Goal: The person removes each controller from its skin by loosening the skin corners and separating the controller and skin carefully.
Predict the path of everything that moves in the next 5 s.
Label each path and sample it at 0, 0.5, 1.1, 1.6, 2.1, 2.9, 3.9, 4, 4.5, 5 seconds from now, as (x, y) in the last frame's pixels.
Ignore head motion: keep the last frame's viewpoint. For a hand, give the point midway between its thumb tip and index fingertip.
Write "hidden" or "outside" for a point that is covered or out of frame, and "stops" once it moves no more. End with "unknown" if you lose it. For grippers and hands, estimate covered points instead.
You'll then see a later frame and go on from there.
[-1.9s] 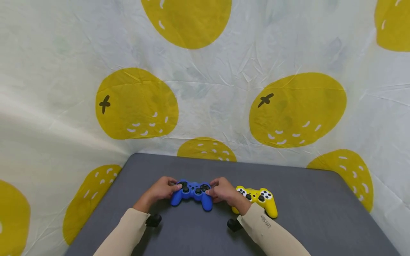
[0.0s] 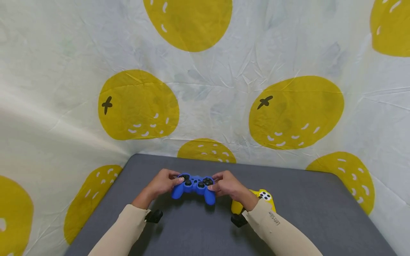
game controller in blue skin: (195, 184) (197, 181) (198, 179) (200, 176) (201, 174) (204, 172) (204, 172) stops
left hand: (186, 179) (188, 175) (189, 174) (190, 170) (190, 168) (193, 168) (195, 171) stops
right hand: (214, 185) (216, 181) (218, 179) (220, 177) (221, 173) stops

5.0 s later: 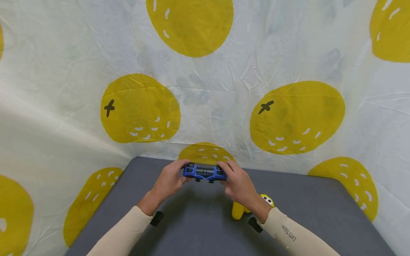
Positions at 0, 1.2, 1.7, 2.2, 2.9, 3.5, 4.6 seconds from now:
left hand: (195, 173) (192, 168) (192, 169) (192, 169) (199, 178) (199, 180) (197, 183)
right hand: (222, 174) (222, 173) (218, 176) (219, 177) (218, 178) (219, 178) (215, 183)

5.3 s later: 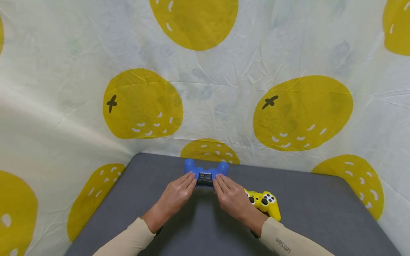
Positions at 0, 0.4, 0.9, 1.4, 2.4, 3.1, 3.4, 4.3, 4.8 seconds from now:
game controller in blue skin: (205, 177) (205, 179) (203, 181) (202, 183) (202, 187) (201, 189) stops
left hand: (199, 184) (199, 184) (197, 188) (196, 190) (197, 191) (194, 194) stops
right hand: (218, 186) (217, 187) (216, 190) (215, 192) (214, 195) (212, 197) stops

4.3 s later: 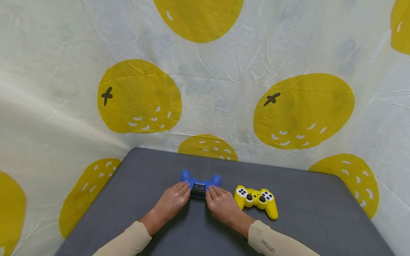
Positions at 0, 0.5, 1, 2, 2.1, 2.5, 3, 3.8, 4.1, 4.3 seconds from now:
right hand: (210, 197) (211, 197) (211, 197) (211, 197) (211, 197) (210, 197) (211, 196) (221, 195) stops

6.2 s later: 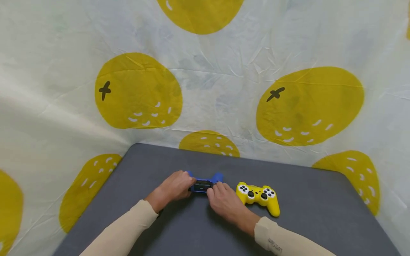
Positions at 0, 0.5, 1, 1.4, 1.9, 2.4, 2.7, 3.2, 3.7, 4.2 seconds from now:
left hand: (193, 190) (192, 191) (195, 190) (197, 191) (204, 189) (201, 186) (198, 185) (201, 188) (192, 185) (194, 187)
right hand: (218, 196) (223, 192) (219, 186) (215, 192) stops

